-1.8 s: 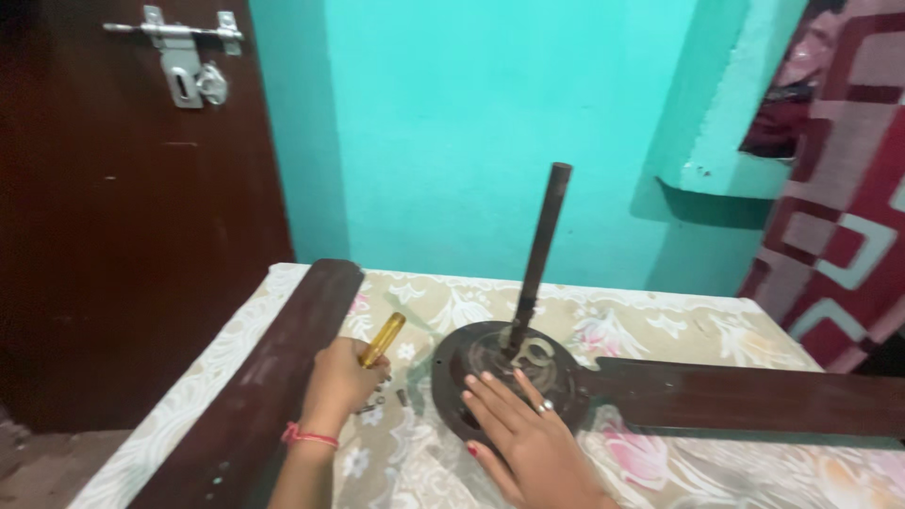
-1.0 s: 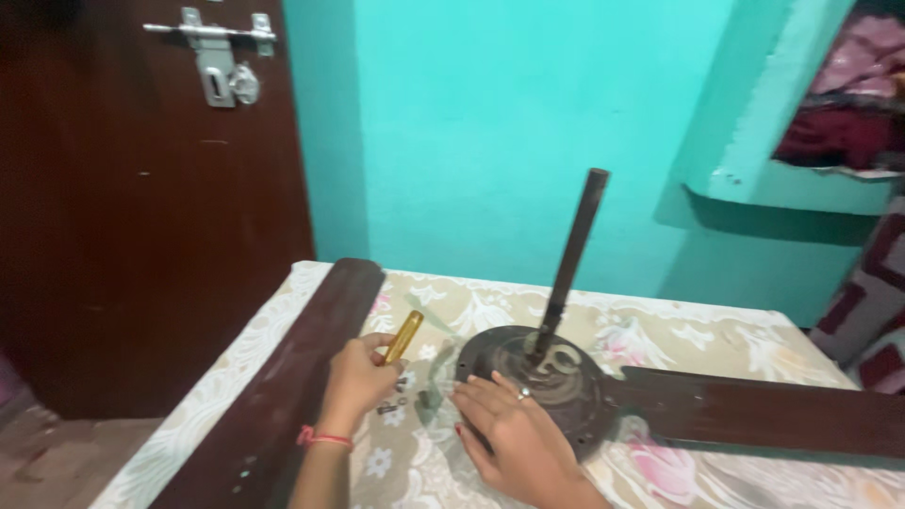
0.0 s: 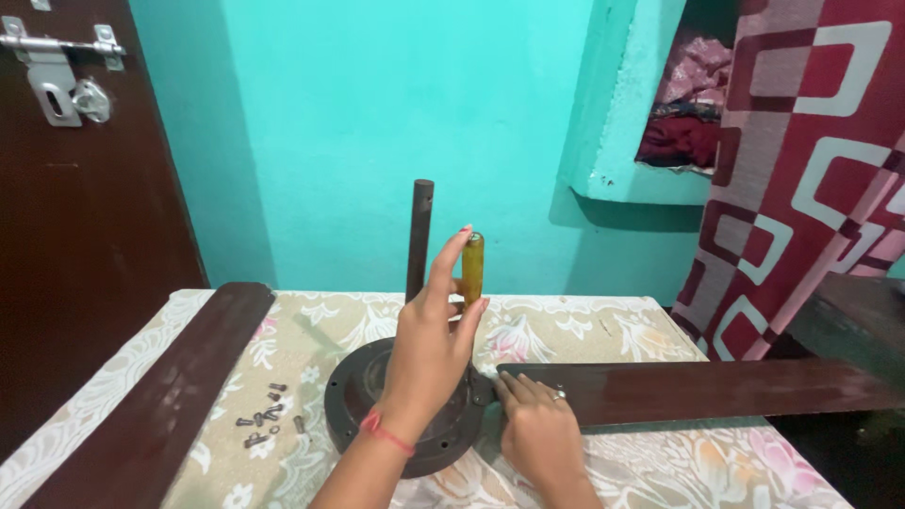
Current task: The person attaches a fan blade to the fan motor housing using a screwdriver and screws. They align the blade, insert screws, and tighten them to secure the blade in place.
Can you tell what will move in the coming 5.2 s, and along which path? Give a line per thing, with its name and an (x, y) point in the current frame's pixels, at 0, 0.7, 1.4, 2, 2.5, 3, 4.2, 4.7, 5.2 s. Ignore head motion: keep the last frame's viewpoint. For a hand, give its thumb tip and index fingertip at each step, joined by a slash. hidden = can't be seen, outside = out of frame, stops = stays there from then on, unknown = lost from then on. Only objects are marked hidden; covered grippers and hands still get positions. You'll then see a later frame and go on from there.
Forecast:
yellow-handled screwdriver: (471, 297) (496, 295) (504, 298) (497, 297) (505, 296) (500, 295) (494, 289) (495, 287) (507, 288)
left hand: (483, 302)/(462, 230) (504, 299)/(498, 228) (518, 303)/(525, 235) (512, 297)/(509, 230) (512, 302)/(517, 234) (512, 299)/(510, 230) (506, 295)/(499, 226) (512, 282)/(497, 228) (523, 283)/(520, 226)
right hand: (516, 418)/(501, 378) (520, 414)/(501, 378) (535, 422)/(516, 374) (521, 422)/(545, 363) (571, 390)/(569, 384) (535, 395)/(545, 381) (552, 396)/(564, 382) stops

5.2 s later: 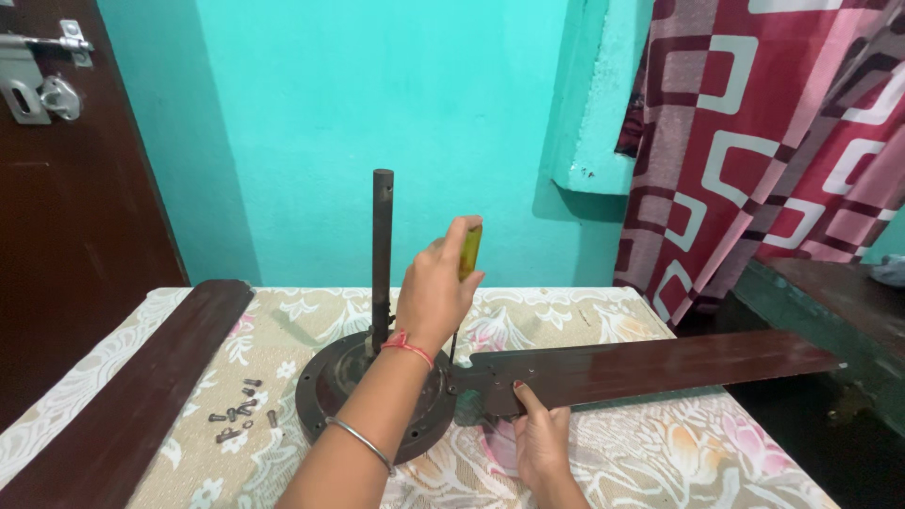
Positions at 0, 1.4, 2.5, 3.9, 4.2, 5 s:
yellow-handled screwdriver: (465, 279) (469, 262) stops
left hand: (482, 273)/(476, 217) (490, 252)/(474, 227) (480, 249)/(471, 224) (483, 251)/(472, 224) (486, 249)/(466, 226) (478, 250)/(474, 224)

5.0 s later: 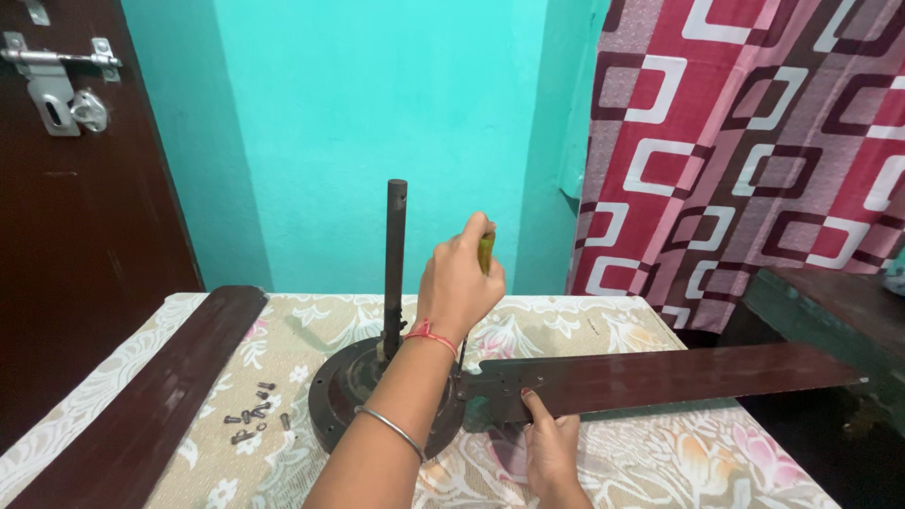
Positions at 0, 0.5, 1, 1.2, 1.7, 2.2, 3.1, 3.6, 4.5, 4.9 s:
yellow-handled screwdriver: (484, 270) (474, 263) (478, 266) (483, 268) (482, 270) (474, 270) (461, 270) (470, 270) (475, 267) (481, 268)
left hand: (491, 258)/(488, 233) (492, 259)/(476, 230) (494, 259)/(481, 232) (500, 257)/(487, 233) (500, 264)/(485, 233) (486, 255)/(481, 227) (482, 253)/(464, 223) (478, 259)/(475, 224) (490, 261)/(480, 229) (484, 261)/(482, 225)

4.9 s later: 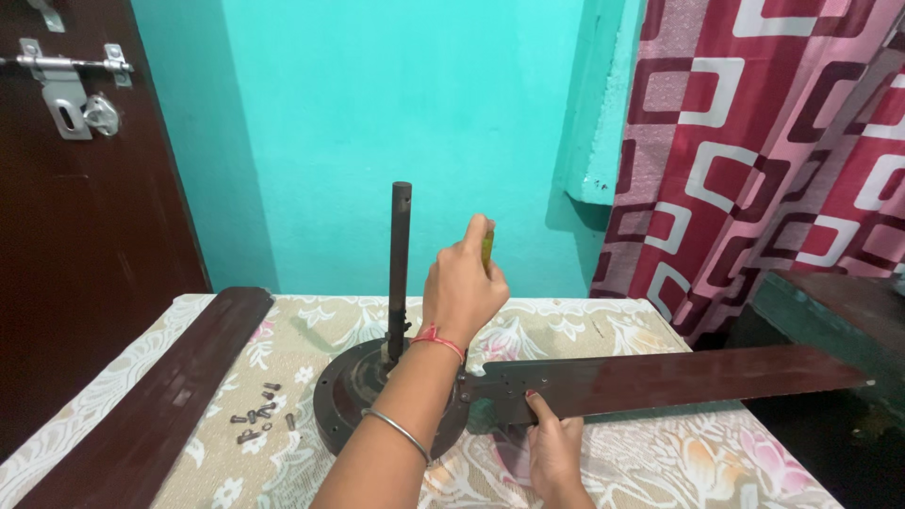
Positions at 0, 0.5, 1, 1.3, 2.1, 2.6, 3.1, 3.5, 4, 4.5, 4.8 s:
left hand: (490, 263)/(488, 228) (509, 262)/(500, 229) (495, 264)/(491, 225) (502, 269)/(492, 231) (499, 277)/(492, 225) (503, 284)/(512, 235) (487, 276)/(491, 229) (487, 273)/(479, 229) (478, 278)/(482, 220) (497, 278)/(487, 227) (484, 281)/(483, 227)

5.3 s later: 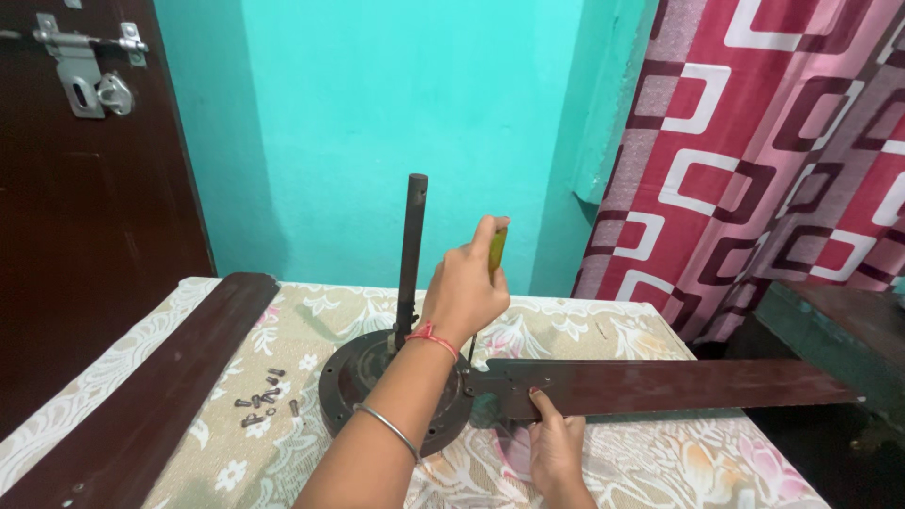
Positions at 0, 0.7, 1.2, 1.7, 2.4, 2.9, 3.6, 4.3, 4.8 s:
yellow-handled screwdriver: (492, 274) (499, 266) (495, 266) (491, 277) (501, 272) (490, 278) (486, 273) (493, 284) (491, 328)
left hand: (496, 272)/(501, 223) (501, 270)/(505, 222) (500, 268)/(501, 220) (497, 269)/(497, 218) (502, 276)/(510, 221) (501, 275)/(499, 222) (486, 276)/(489, 219) (501, 287)/(494, 218) (488, 345)/(486, 331)

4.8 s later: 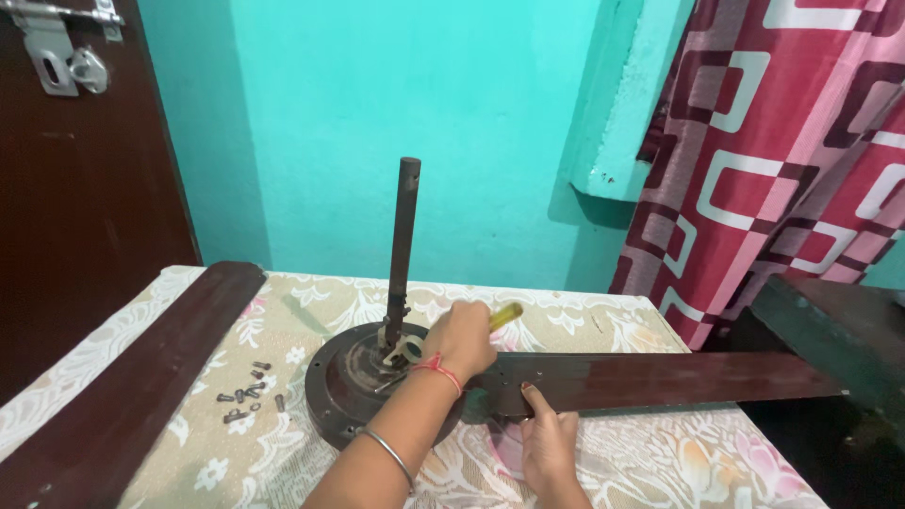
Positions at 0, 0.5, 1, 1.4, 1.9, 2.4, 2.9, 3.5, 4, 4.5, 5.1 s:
yellow-handled screwdriver: (485, 327) (488, 356) (484, 373) (479, 373) (246, 360) (264, 431) (289, 442) (318, 454) stops
dark brown fan blade: (648, 380) (626, 391) (640, 399) (635, 400) (631, 401) (625, 404) (615, 402) (578, 334) (434, 254) (109, 293) (64, 409)
left hand: (482, 344)/(480, 329) (474, 362)/(476, 352) (494, 369)/(495, 372) (478, 374)/(484, 371) (260, 362)/(252, 355) (270, 400)/(260, 404) (408, 335)/(408, 333) (546, 362)/(511, 335) (347, 328)/(307, 296) (28, 346)/outside (23, 411)/outside
right hand: (527, 388)/(535, 375) (550, 400)/(553, 391) (568, 407)/(576, 398) (561, 408)/(600, 401) (558, 412)/(598, 393) (566, 415)/(590, 395) (576, 412)/(594, 400) (539, 419)/(543, 390) (377, 389)/(393, 344) (105, 410)/(158, 340) (68, 451)/(111, 400)

